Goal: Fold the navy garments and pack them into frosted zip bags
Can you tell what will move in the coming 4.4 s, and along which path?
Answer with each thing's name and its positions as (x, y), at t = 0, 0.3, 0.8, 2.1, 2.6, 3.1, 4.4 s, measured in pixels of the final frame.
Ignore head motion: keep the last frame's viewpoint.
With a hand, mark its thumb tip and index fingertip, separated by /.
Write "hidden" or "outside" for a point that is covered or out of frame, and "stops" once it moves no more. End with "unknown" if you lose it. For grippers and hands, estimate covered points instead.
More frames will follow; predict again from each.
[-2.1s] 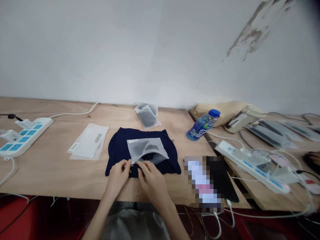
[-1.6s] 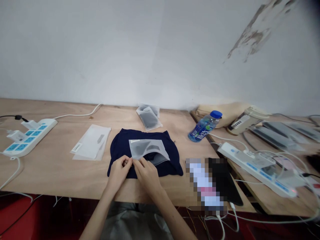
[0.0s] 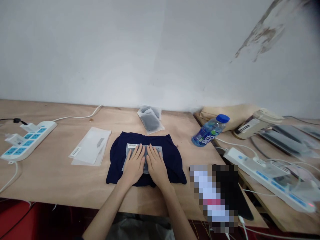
frosted zip bag with navy garment inside: (144, 157) (143, 159) (145, 160) (133, 122) stops
navy garment: (146, 160) (146, 160) (146, 160) (143, 160) (144, 159) (143, 163) (149, 171)
left hand: (144, 158)/(146, 147) (143, 157)/(144, 145) (125, 155)/(126, 146) (123, 134)/(126, 132) (119, 136)/(121, 135) (112, 147)/(114, 147) (137, 179)/(136, 155)
right hand: (148, 157)/(146, 146) (153, 154)/(151, 146) (155, 151)/(160, 155) (169, 138)/(165, 137) (166, 139)/(164, 137) (174, 147)/(170, 146) (165, 166)/(170, 156)

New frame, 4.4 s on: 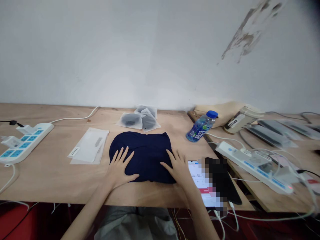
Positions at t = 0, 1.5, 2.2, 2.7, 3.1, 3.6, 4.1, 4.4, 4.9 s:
navy garment: (147, 167) (142, 166) (150, 165) (147, 166) (140, 168) (140, 168) (141, 170) (147, 170) (148, 171)
frosted zip bag: (89, 145) (89, 145) (89, 145) (89, 145) (89, 145) (89, 144) (90, 134) (124, 128) (144, 147)
left hand: (135, 174)/(134, 151) (114, 168)/(116, 161) (132, 160)/(137, 160) (125, 155)/(124, 157) (112, 152)/(113, 150) (94, 151)/(95, 150) (91, 144)/(94, 139) (111, 141)/(116, 139) (132, 153)/(139, 149)
right hand: (162, 160)/(166, 151) (138, 161)/(142, 165) (143, 164)/(142, 162) (127, 192)/(121, 177) (139, 171)/(139, 167) (133, 170)/(140, 167) (138, 165)/(143, 164) (146, 163)/(150, 163) (151, 166)/(149, 164)

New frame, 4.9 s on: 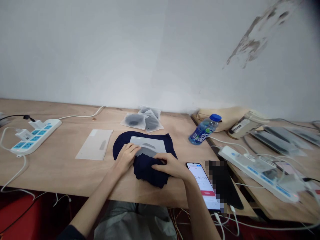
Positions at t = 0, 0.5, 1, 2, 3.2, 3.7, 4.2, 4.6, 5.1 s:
navy garment: (150, 169) (148, 165) (146, 158) (147, 152) hidden hidden hidden hidden hidden
frosted zip bag: (147, 146) (146, 144) (144, 142) (140, 143) stops
left hand: (135, 152)/(142, 148) (140, 156)/(145, 151) (140, 155)/(143, 153) (143, 153)/(144, 148) (138, 167)/(139, 149) (135, 156)/(140, 152) (133, 151)/(137, 152) (139, 163)/(141, 149) (136, 153)/(140, 148)
right hand: (154, 164)/(151, 163) (152, 157)/(149, 152) (150, 155)/(148, 150) (155, 152)/(157, 151) (156, 159)/(151, 147) (155, 153)/(152, 152) (154, 151)/(151, 150) (152, 158)/(148, 149) (150, 155)/(147, 148)

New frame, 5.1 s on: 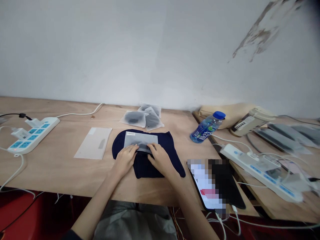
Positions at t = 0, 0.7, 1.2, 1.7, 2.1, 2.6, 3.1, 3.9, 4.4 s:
frosted zip bag: (141, 142) (139, 144) (138, 145) (139, 146) (138, 147) (140, 147) (140, 147) (139, 150) (149, 116)
left hand: (136, 152)/(140, 147) (136, 151)/(138, 146) (129, 152)/(137, 145) (131, 152)/(136, 143) (120, 157)/(119, 145) (125, 156)/(122, 165) (127, 159)/(126, 165) (121, 157)/(121, 163) (119, 156)/(122, 161)
right hand: (151, 154)/(147, 147) (146, 155)/(146, 145) (154, 153)/(147, 147) (150, 153)/(152, 148) (152, 152)/(152, 149) (133, 165)/(131, 167) (136, 157)/(138, 166) (154, 149)/(159, 156) (162, 125)/(159, 125)

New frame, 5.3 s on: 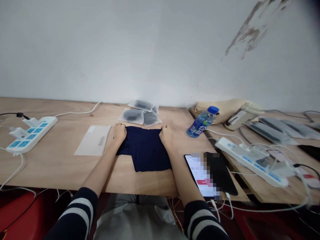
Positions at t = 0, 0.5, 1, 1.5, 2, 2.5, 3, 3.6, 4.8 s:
navy garment: (145, 148) (148, 150) (146, 154) (145, 156) (144, 157) (137, 156) (130, 156) (133, 156) (141, 155)
left hand: (126, 128)/(127, 128) (119, 143)/(119, 142) (119, 163)/(119, 160) (139, 159)/(135, 142) (138, 157)/(134, 142) (157, 157)/(149, 146) (140, 153)/(134, 149) (152, 155)/(150, 145) (146, 165)/(151, 160)
right hand: (164, 131)/(160, 129) (173, 145)/(170, 142) (172, 165)/(171, 158) (155, 152)/(153, 144) (166, 148)/(165, 147) (157, 140)/(156, 138) (148, 163)/(143, 159) (170, 162)/(165, 161) (166, 165)/(165, 166)

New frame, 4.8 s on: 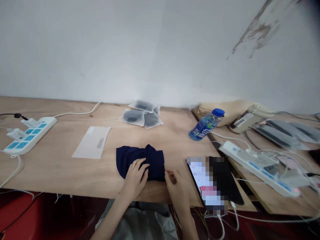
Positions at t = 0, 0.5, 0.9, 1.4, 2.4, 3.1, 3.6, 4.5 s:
left hand: (146, 170)/(151, 165) (145, 169)/(150, 165) (145, 169)/(150, 164) (136, 170)/(140, 165) (133, 156)/(136, 150) (132, 175)/(133, 158) stops
right hand: (167, 171)/(165, 171) (168, 168)/(165, 167) (160, 167)/(162, 165) (169, 164)/(168, 162) (129, 188)/(122, 181) (146, 167)/(146, 158) (148, 162)/(149, 161) (149, 162)/(149, 160)

